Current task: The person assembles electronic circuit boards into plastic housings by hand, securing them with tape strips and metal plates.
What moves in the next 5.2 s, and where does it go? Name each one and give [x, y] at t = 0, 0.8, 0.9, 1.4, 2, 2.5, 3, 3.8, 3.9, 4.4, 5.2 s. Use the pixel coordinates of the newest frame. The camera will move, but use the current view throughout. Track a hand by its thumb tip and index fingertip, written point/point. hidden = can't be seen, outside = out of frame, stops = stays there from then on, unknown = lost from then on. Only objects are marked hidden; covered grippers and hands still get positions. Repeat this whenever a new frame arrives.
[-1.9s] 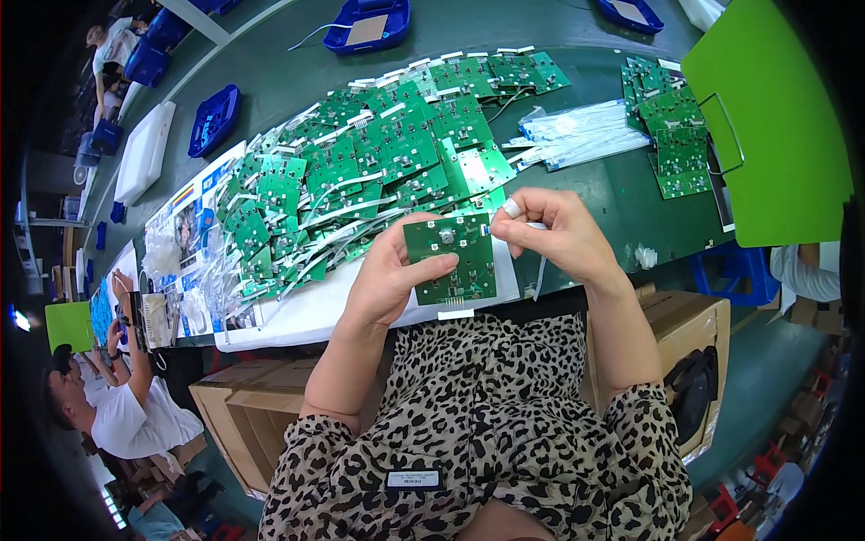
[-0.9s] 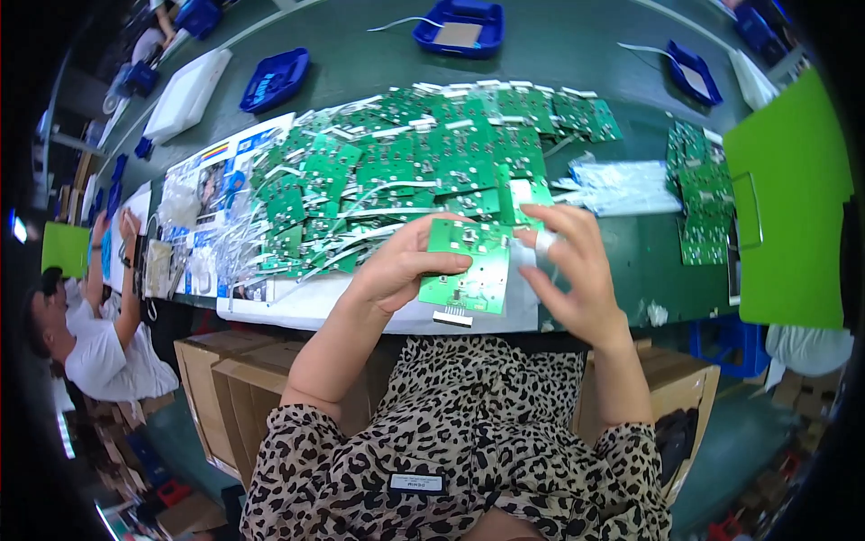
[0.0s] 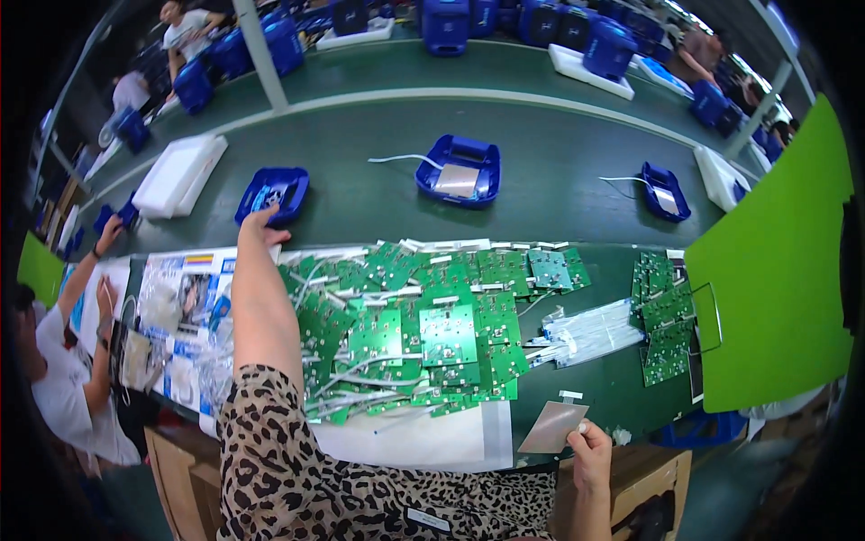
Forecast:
green circuit board with brown back: [553, 427] [575, 358] [562, 366] [539, 407] [520, 401] [514, 398] [339, 172] [332, 185] [340, 187] [391, 224] [391, 224]
blue plastic housing: [273, 196] [534, 361] [553, 391] [537, 432] [516, 425] [515, 425] [351, 162] [336, 172] [345, 171] [389, 208] [389, 208]
white ribbon cable: hidden [588, 465] [581, 458] [558, 478] [552, 458] [552, 460] [406, 306] [302, 174] [303, 176] [338, 198] [338, 198]
green circuit board with brown back: [668, 311] [668, 311] [668, 311] [668, 311] [668, 311] [668, 311] [668, 311] [668, 311] [668, 311] [650, 298] [518, 378]
green circuit board: [668, 356] [668, 356] [668, 356] [668, 356] [668, 356] [668, 356] [668, 356] [668, 356] [668, 356] [643, 346] [586, 361]
left hand: [276, 206]/[272, 227] [469, 383]/[462, 326] [483, 406]/[478, 350] [500, 399]/[481, 351] [484, 396]/[464, 356] [467, 361]/[456, 349] [341, 182]/[347, 183] [327, 178]/[331, 180] [332, 174]/[337, 175] [409, 306]/[415, 303] [545, 407]/[543, 371]
right hand: [570, 434]/[575, 433] [587, 357]/[583, 351] [574, 361]/[571, 359] [547, 393]/[554, 387] [528, 385]/[540, 389] [528, 386]/[541, 382] [540, 425]/[545, 419] [535, 426]/[541, 424] [559, 423]/[566, 420] [675, 324]/[686, 316] [612, 364]/[620, 343]

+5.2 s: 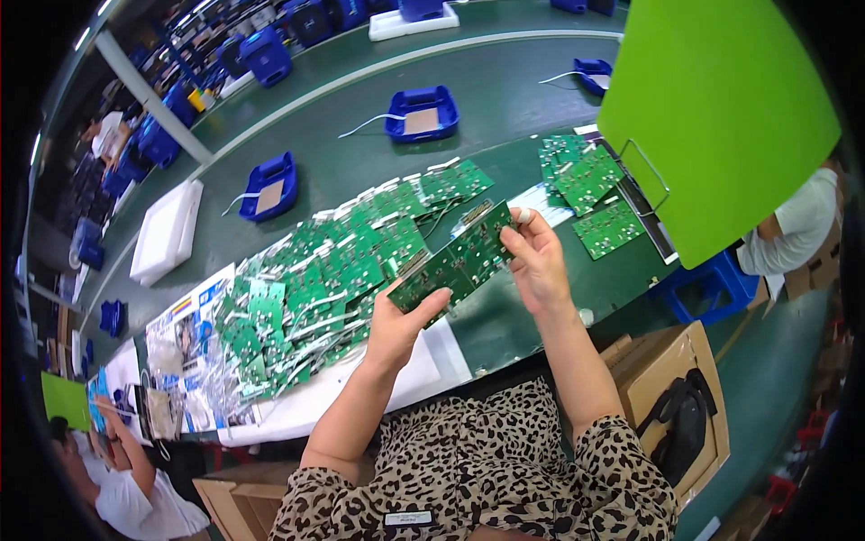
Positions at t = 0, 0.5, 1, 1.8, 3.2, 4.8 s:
green circuit board with brown back: [424, 283] [387, 321] [383, 306] [396, 315] [413, 332] [379, 340]
green circuit board: [482, 243] [426, 273] [414, 250] [418, 270] [472, 315] [424, 359]
left hand: [445, 296]/[437, 265] [384, 323]/[396, 296] [376, 319]/[381, 285] [388, 317]/[399, 290] [425, 329]/[421, 303] [362, 347]/[357, 327]
right hand: [504, 235]/[506, 213] [454, 261]/[459, 259] [412, 386]/[422, 380] [417, 313]/[425, 310] [611, 291]/[608, 287] [477, 255]/[474, 252]

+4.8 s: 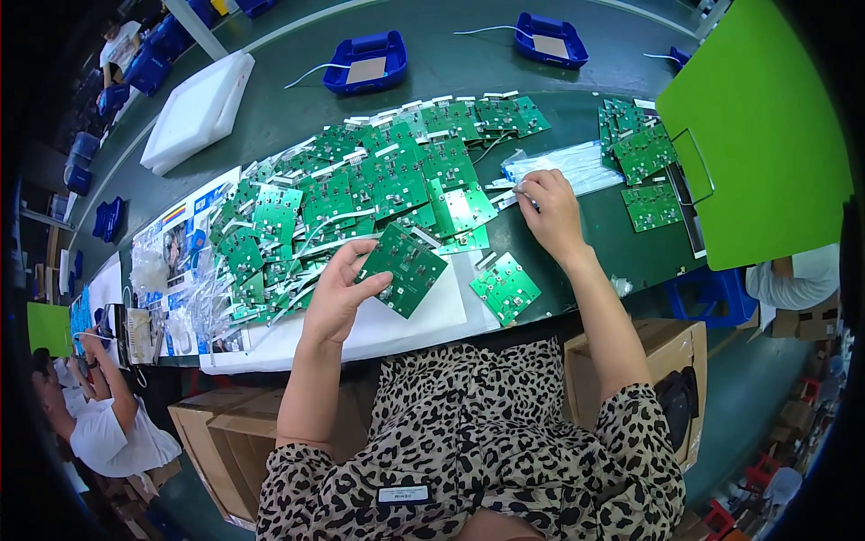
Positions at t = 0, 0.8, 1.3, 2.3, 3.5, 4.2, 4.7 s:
green circuit board with brown back: [403, 269] [423, 277] [436, 281] [435, 309] [439, 313] [436, 311] [441, 322]
white ribbon cable: [519, 193] [550, 240] [459, 238] [508, 271] [494, 273] [482, 260] hidden
left hand: [389, 274]/[385, 250] [399, 260]/[405, 251] [446, 283]/[428, 254] [440, 309]/[440, 272] [445, 312]/[444, 274] [441, 309]/[440, 271] [446, 318]/[457, 283]
right hand: [525, 196]/[523, 193] [596, 169]/[590, 154] [452, 255]/[459, 249] [474, 276]/[478, 275] [465, 287]/[472, 281] [485, 271]/[481, 267] [475, 284]/[471, 268]

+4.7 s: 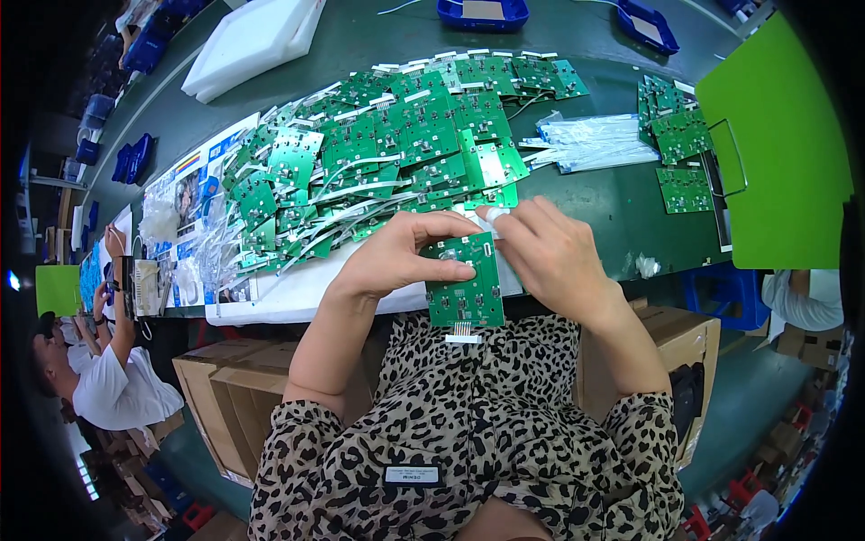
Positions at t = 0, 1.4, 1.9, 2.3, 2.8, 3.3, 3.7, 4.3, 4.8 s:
green circuit board with brown back: [464, 280] [459, 274] [460, 276] [462, 281] [464, 280] [455, 277] [456, 279] [466, 263] [462, 246]
white ribbon cable: hidden [529, 242] [528, 239] [529, 240] [521, 235] [494, 238] [503, 241] [518, 222] [529, 265]
left hand: [470, 276]/[484, 239] [466, 271]/[471, 233] [467, 273]/[469, 231] [468, 278]/[467, 238] [470, 274]/[469, 234] [462, 273]/[466, 232] [463, 275]/[468, 234] [472, 257]/[472, 219] [480, 236]/[513, 255]
right hand: [503, 242]/[500, 224] [505, 245]/[515, 247] [503, 241]/[505, 243] [497, 247]/[501, 254] [488, 246]/[494, 248] [510, 232]/[505, 225] [513, 243]/[507, 222] [534, 221]/[536, 191] [513, 254]/[516, 234]

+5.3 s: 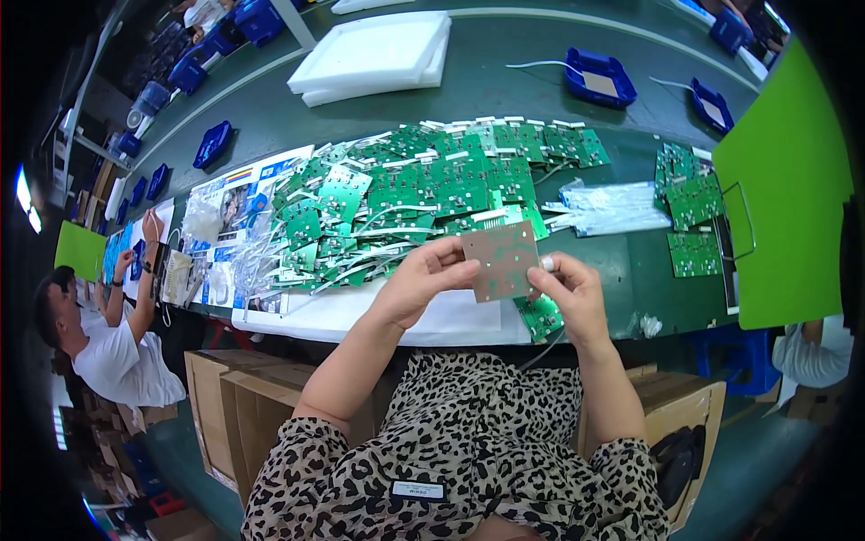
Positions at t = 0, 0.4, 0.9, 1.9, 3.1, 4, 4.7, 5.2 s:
green circuit board with brown back: [501, 262] [473, 299] [459, 306] [395, 295] [421, 303] [440, 322] [456, 308] [477, 283]
white ribbon cable: [543, 352] [540, 355] [544, 327] [530, 269] [468, 300] [505, 299] hidden hidden
left hand: [475, 260]/[486, 249] [462, 269]/[469, 259] [436, 272]/[445, 264] [374, 270]/[382, 256] [402, 271]/[412, 261] [429, 305]/[441, 280] [427, 264]/[440, 266] [431, 303]/[442, 305]
right hand: [531, 275]/[534, 278] [506, 305]/[505, 307] [536, 289]/[511, 301] [582, 257]/[575, 252] [447, 333]/[434, 315] [468, 337]/[470, 328] [478, 317]/[481, 320] [494, 297]/[493, 297]

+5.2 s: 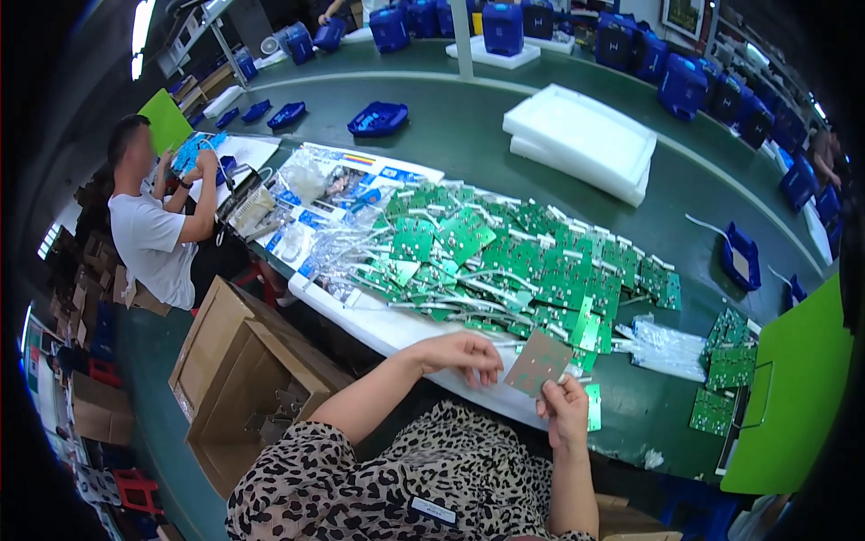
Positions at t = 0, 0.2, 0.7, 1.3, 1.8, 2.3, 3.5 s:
green circuit board with brown back: [539, 365] [521, 362] [495, 355] [487, 354] [498, 353] [486, 349] [486, 350]
left hand: [493, 364]/[499, 370] [482, 356]/[503, 362] [469, 333]/[493, 347] [463, 354]/[482, 344] [476, 349]/[492, 346] [469, 346]/[488, 341] [468, 348]/[485, 345]
right hand: [548, 384]/[546, 383] [531, 380]/[529, 379] [508, 373]/[509, 372] [502, 375]/[508, 378] [534, 368]/[544, 360] [711, 391]/[666, 396] outside

